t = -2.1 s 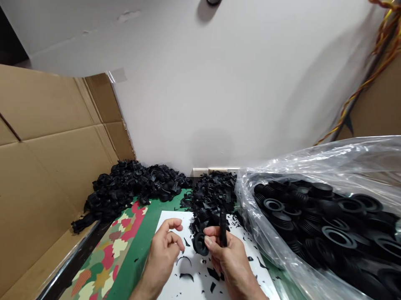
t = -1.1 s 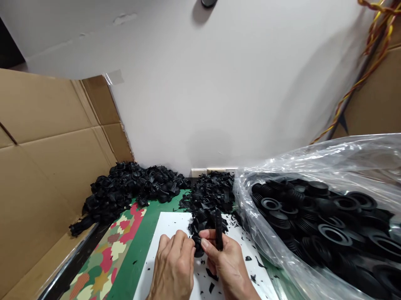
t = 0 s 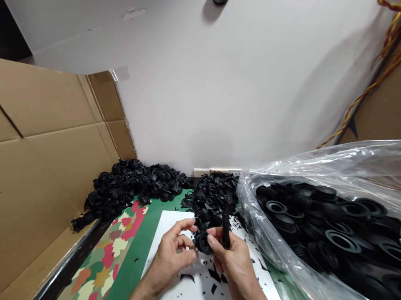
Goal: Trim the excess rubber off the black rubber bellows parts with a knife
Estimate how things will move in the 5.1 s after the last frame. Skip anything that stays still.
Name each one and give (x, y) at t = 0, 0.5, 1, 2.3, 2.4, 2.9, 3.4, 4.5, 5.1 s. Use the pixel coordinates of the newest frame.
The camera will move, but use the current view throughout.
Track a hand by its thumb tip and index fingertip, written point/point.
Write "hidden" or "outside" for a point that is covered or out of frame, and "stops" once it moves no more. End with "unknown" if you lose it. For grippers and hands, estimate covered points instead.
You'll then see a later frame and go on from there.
black-handled trimming knife: (226, 231) (214, 236) (218, 234) (214, 235) (214, 235) (214, 235) (232, 220) (223, 239) (236, 227)
black rubber bellows: (202, 242) (194, 241) (198, 242) (191, 246) (191, 246) (191, 245) (187, 246) (188, 248) (190, 249)
left hand: (197, 249)/(195, 224) (197, 250)/(192, 235) (197, 249)/(197, 232) (193, 250)/(189, 241) (193, 249)/(190, 242) (194, 248)/(196, 240) (190, 247)/(192, 245) (191, 249)/(195, 248) (193, 252)/(197, 247)
right hand: (205, 233)/(207, 234) (199, 236)/(201, 243) (203, 232)/(207, 248) (200, 237)/(203, 251) (199, 237)/(202, 251) (198, 238)/(200, 250) (218, 222)/(212, 220) (202, 241)/(201, 243) (217, 226)/(217, 229)

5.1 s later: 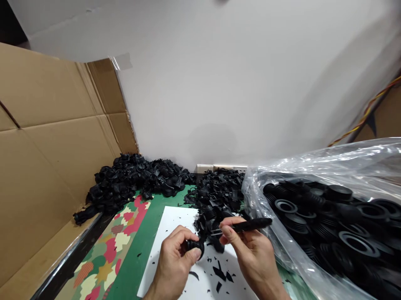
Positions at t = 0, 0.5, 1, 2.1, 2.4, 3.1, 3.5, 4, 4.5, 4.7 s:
black-handled trimming knife: (244, 226) (234, 238) (227, 244) (219, 231) (220, 228) (218, 230) (221, 229) (240, 217) (241, 232) (238, 236)
black rubber bellows: (194, 247) (194, 248) (194, 251) (199, 239) (200, 242) (199, 243) (196, 242) (192, 244) (194, 245) (195, 246)
left hand: (198, 249)/(202, 245) (200, 252)/(204, 247) (209, 249)/(207, 251) (206, 250)/(200, 228) (206, 252)/(202, 232) (202, 250)/(205, 236) (198, 242)/(200, 237) (197, 242)/(200, 242) (198, 243)/(202, 243) (198, 245)/(203, 245)
right hand: (224, 224)/(223, 227) (211, 239)/(209, 240) (206, 246)/(203, 249) (204, 238)/(208, 248) (204, 233)/(212, 246) (204, 233)/(206, 248) (205, 232)/(207, 246) (224, 220)/(216, 218) (212, 236)/(213, 236) (209, 239)/(211, 240)

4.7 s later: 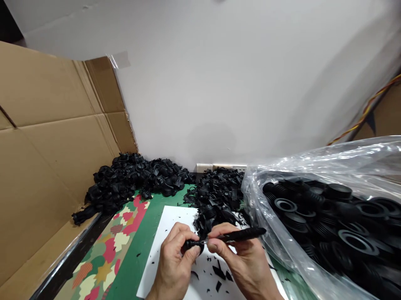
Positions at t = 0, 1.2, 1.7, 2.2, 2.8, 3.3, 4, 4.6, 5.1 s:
black-handled trimming knife: (237, 236) (242, 230) (239, 232) (235, 239) (251, 221) (242, 231) (243, 228) (232, 237) (232, 240)
right hand: (209, 238)/(210, 240) (216, 230)/(215, 232) (213, 234)/(213, 239) (207, 240)/(207, 243) (228, 217)/(225, 219) (220, 230)/(214, 232) (218, 229)/(216, 227) (207, 240)/(206, 241) (206, 243)/(205, 243)

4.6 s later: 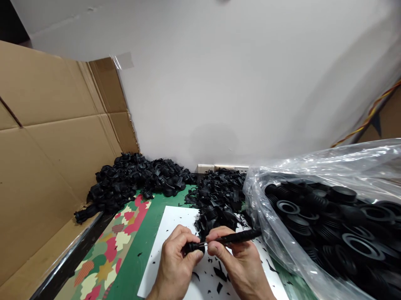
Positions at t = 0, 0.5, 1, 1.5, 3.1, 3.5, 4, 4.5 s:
black-handled trimming knife: (234, 238) (233, 241) (230, 251) (250, 230) (365, 143) (345, 170) (249, 204) (211, 228)
black rubber bellows: (194, 247) (194, 249) (193, 250) (199, 252) (333, 157) hidden hidden hidden
black rubber bellows: hidden hidden hidden hidden hidden (210, 214) (193, 216) (191, 229)
left hand: (200, 250)/(203, 248) (201, 252)/(204, 248) (209, 249)/(205, 252) (204, 258)/(208, 251) (192, 199)/(194, 194) (201, 204)/(207, 209) (183, 198)/(183, 195) (187, 208)/(189, 217)
right hand: (208, 241)/(208, 242) (207, 244)/(206, 243) (205, 250)/(203, 252) (224, 226)/(223, 226) (341, 148)/(343, 145) (341, 178)/(334, 179) (237, 203)/(231, 205) (203, 228)/(200, 232)

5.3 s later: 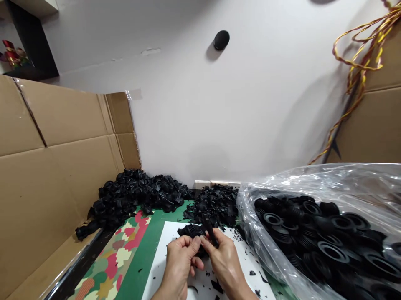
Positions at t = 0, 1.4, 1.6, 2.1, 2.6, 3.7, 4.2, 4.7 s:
black-handled trimming knife: (211, 233) (229, 211) (225, 217) (216, 233) (220, 232) (235, 220) (212, 240) (235, 222)
black rubber bellows: (197, 238) (209, 255) (194, 233) (198, 236) (205, 242) (204, 245) (200, 245) (196, 235)
left hand: (203, 232)/(198, 247) (212, 244)/(203, 261) (197, 226)/(198, 242) (198, 228)/(200, 242) (213, 255)/(204, 268) (211, 254)/(203, 237) (209, 252)/(209, 247) (200, 229)/(192, 221)
right hand: (202, 234)/(207, 244) (215, 211)/(217, 217) (219, 215)/(219, 221) (208, 234)/(208, 243) (215, 230)/(215, 240) (226, 220)/(228, 231) (208, 242)/(206, 250) (226, 221)/(223, 222)

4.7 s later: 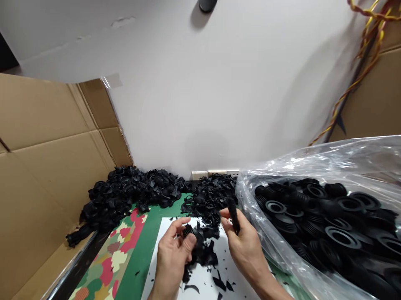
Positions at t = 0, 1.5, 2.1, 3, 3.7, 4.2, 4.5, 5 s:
black-handled trimming knife: (234, 217) (210, 233) (229, 214) (225, 222) (214, 240) (223, 230) (219, 239) (221, 226)
black rubber bellows: (192, 237) (194, 244) (207, 273) (200, 256) (196, 249) (173, 234) (182, 236) (186, 238)
left hand: (196, 230)/(187, 220) (202, 254)/(203, 235) (210, 275)/(218, 275) (210, 263)/(206, 249) (192, 237)/(199, 241) (172, 227)/(174, 226) (179, 230)/(183, 228) (183, 233)/(187, 228)
right hand: (224, 217)/(222, 218) (203, 239)/(203, 244) (219, 215)/(221, 222) (221, 226)/(223, 234) (206, 238)/(202, 239) (216, 228)/(219, 241) (211, 233)/(205, 239) (211, 229)/(209, 231)

